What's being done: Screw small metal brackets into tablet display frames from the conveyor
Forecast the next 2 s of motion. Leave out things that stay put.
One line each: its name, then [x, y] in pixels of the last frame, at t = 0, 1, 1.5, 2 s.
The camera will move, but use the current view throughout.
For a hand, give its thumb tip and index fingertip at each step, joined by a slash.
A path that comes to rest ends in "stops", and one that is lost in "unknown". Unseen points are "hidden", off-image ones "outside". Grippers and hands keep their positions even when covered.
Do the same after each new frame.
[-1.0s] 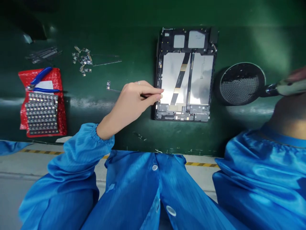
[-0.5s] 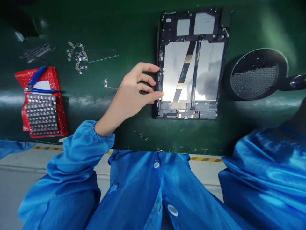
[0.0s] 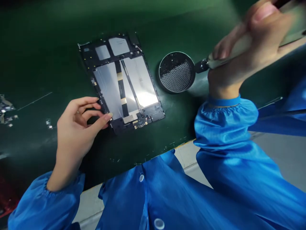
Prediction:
left hand: [111, 120]/[97, 100] [115, 115]/[104, 105] [122, 107]/[109, 96] [125, 107]/[112, 93]

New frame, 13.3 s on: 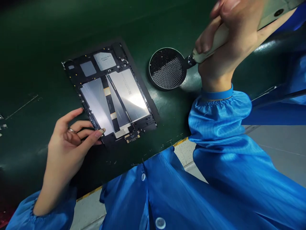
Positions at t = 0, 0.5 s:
pale green electric screwdriver: [239, 27] [240, 43]
right hand: [233, 1]/outside [228, 23]/[230, 3]

